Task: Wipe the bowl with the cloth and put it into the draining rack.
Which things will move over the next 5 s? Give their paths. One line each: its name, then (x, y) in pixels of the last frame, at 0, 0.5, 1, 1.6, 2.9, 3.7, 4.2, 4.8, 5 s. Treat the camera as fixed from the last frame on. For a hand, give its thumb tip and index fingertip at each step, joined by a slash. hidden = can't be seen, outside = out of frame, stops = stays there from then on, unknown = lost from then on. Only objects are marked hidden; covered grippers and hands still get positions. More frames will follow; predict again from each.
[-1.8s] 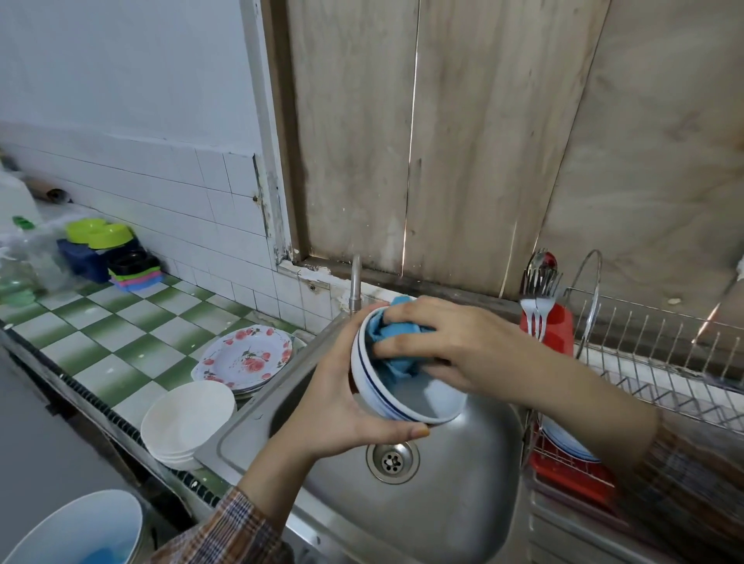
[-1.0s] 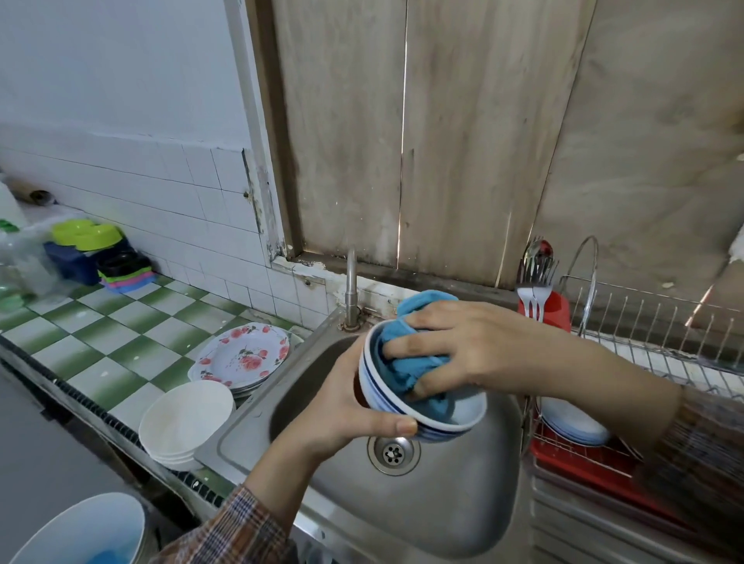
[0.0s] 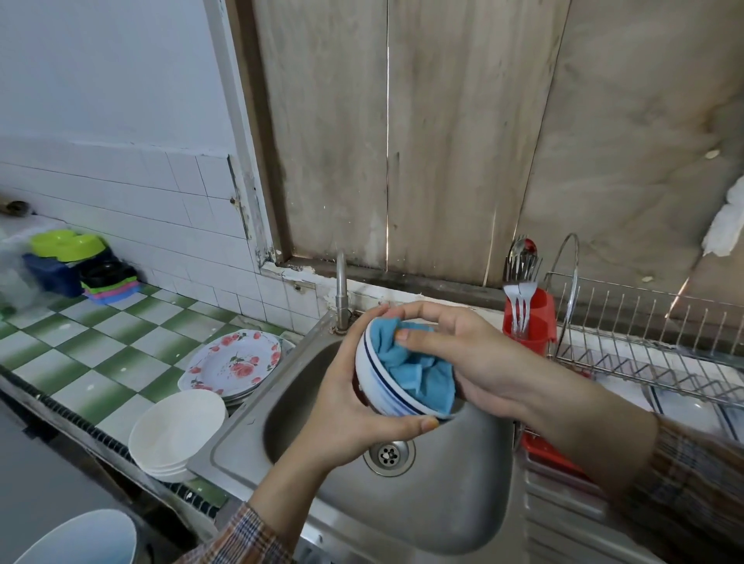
small white bowl with blue stripes: (400, 371) (396, 396) (384, 378) (366, 402) (537, 432) outside outside outside outside
blue cloth: (415, 364) (374, 342) (412, 373) (372, 356) (567, 437) outside outside outside outside
left hand: (427, 413)/(389, 311) (376, 373)/(409, 341) (393, 396)/(382, 323) (375, 416)/(375, 355) (566, 495)/(521, 364) (737, 436)/(741, 485) outside outside outside
right hand: (388, 346)/(379, 327) (377, 371)/(350, 362) (386, 377)/(363, 377) (369, 381)/(368, 395) (542, 406)/(515, 393) outside outside outside outside

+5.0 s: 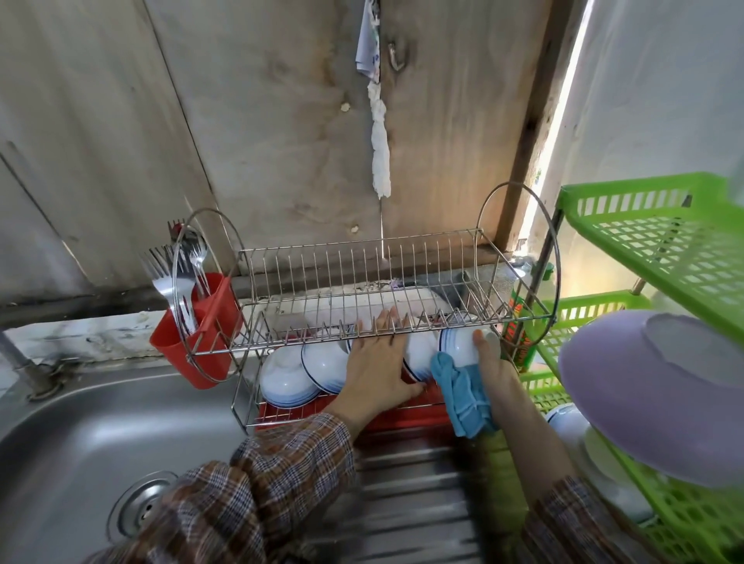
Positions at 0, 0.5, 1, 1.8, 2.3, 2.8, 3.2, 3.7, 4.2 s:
small white bowl with blue stripes: (468, 340) (458, 336) (462, 340) (457, 352) hidden hidden hidden hidden hidden
blue cloth: (463, 394) (451, 399) (452, 398) (362, 448) (47, 563) outside outside outside outside
left hand: (429, 379)/(408, 307) (420, 373)/(402, 324) (421, 372)/(402, 319) (319, 424)/(318, 392) outside outside outside outside outside
right hand: (476, 332)/(473, 355) (435, 341)/(482, 339) (441, 351)/(486, 331) (341, 438)/(357, 401) (12, 557)/(35, 515) outside outside outside outside

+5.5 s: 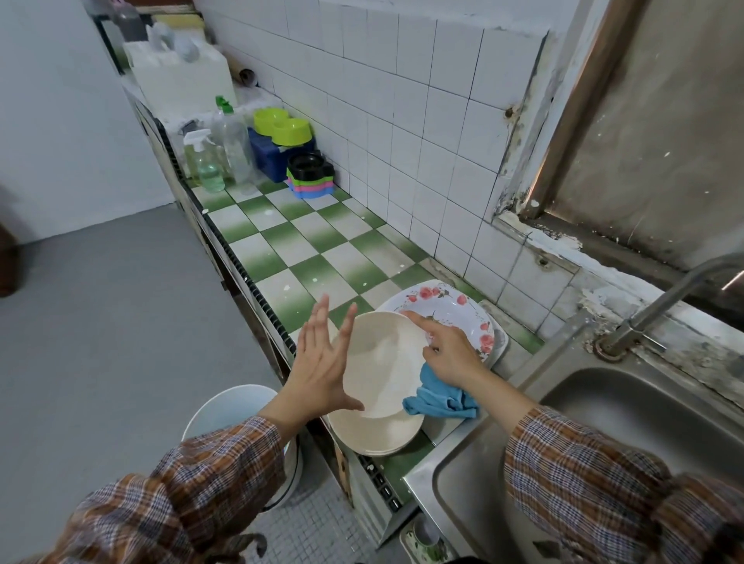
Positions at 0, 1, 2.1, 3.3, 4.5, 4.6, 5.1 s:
blue cloth: (441, 397) (451, 406) (423, 378) outside outside outside outside
large plain white bowl: (378, 364) (370, 364) (379, 329) outside outside outside outside
left hand: (369, 408)/(353, 300) (350, 412)/(352, 322) (365, 360)/(368, 311) outside outside outside outside
right hand: (431, 348)/(404, 310) (419, 360)/(390, 313) (434, 317)/(433, 293) outside outside outside outside

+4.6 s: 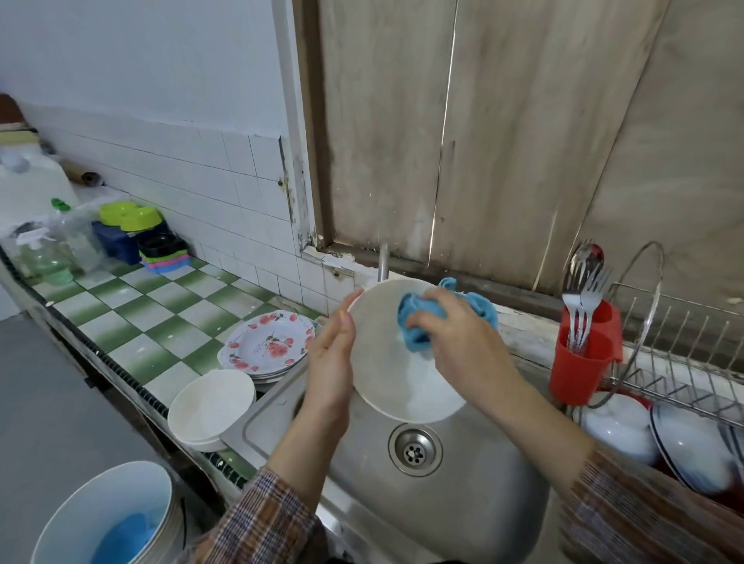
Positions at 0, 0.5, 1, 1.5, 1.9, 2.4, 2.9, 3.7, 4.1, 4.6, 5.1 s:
blue cloth: (436, 314) (397, 358) (420, 320) (404, 365) (447, 321) (403, 348) (400, 349) (396, 405) (398, 398) (416, 360) (401, 406)
large plain white bowl: (412, 350) (433, 380) (426, 377) (437, 367) (448, 372) (446, 365) (436, 366) (424, 364) (404, 359) (408, 348) (408, 358)
left hand: (354, 307)/(373, 290) (367, 314)/(399, 303) (386, 306)/(405, 289) (389, 313)/(409, 299) (398, 308)/(417, 298) (390, 305)/(415, 298) (386, 308)/(410, 298) (368, 297)/(396, 294) (356, 298)/(378, 290) (357, 295)/(375, 283) (352, 292)/(372, 282)
right hand: (437, 341)/(412, 326) (393, 336)/(400, 315) (420, 335)/(393, 338) (386, 347)/(394, 309) (457, 341)/(434, 309) (394, 337)/(400, 299) (387, 340)/(390, 311) (403, 405)/(368, 389) (416, 396)/(381, 390) (421, 366)/(394, 349) (394, 434)/(375, 397)

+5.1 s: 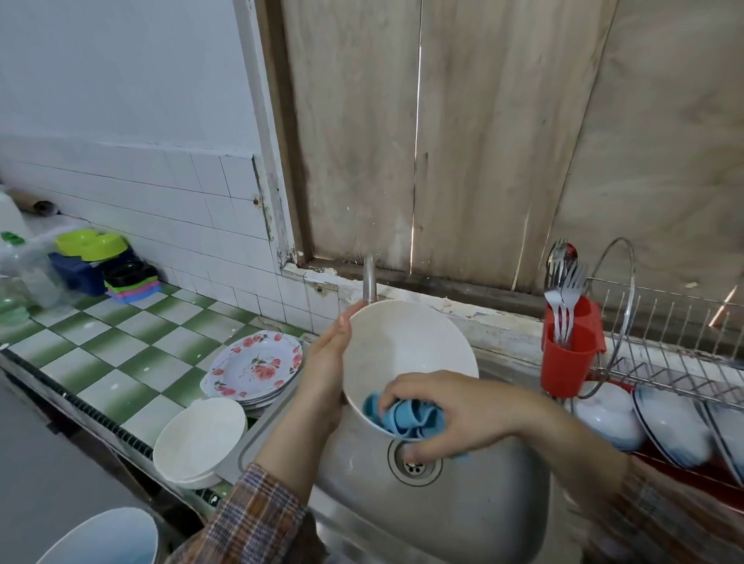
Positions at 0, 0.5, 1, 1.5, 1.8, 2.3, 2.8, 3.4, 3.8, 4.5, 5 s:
blue cloth: (407, 417) (455, 324) (451, 333) (471, 297) (432, 333) (465, 315) (474, 339) (491, 277) (447, 283) (518, 282) (483, 274)
large plain white bowl: (408, 369) (427, 369) (429, 371) (433, 335) (434, 301) (416, 306) (443, 300) (432, 309) (424, 320) (443, 296) (436, 322)
left hand: (347, 308)/(366, 296) (418, 370)/(417, 299) (421, 342)/(421, 314) (419, 315)/(406, 290) (379, 284)/(389, 281) (369, 290)/(364, 268) (387, 286)/(408, 284) (412, 268)/(417, 245) (417, 274)/(421, 248) (386, 254)/(391, 236) (413, 276)/(421, 265)
right hand: (403, 447)/(381, 412) (461, 375)/(434, 333) (429, 318)/(428, 297) (462, 269)/(456, 268) (413, 341)/(420, 305) (460, 299)/(459, 263) (467, 334)/(487, 299) (489, 249)/(485, 250) (439, 263)/(440, 242) (515, 243)/(489, 244) (474, 262)/(468, 235)

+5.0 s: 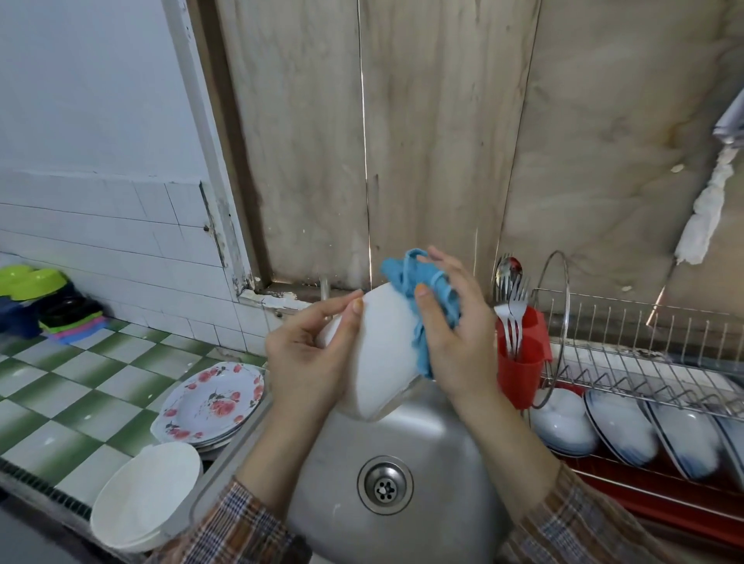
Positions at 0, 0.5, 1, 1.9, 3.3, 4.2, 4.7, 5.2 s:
blue cloth: (423, 297) (388, 338) (454, 346) (675, 486) hidden hidden (511, 407) (265, 417)
large plain white bowl: (380, 349) (359, 365) (377, 362) (563, 355) outside hidden hidden hidden
left hand: (355, 303)/(360, 292) (363, 305)/(365, 301) (319, 300)/(329, 304) (538, 387)/(508, 273) unknown
right hand: (413, 285)/(407, 259) (372, 335)/(373, 300) (448, 305)/(432, 323) (587, 462)/(673, 342) unknown

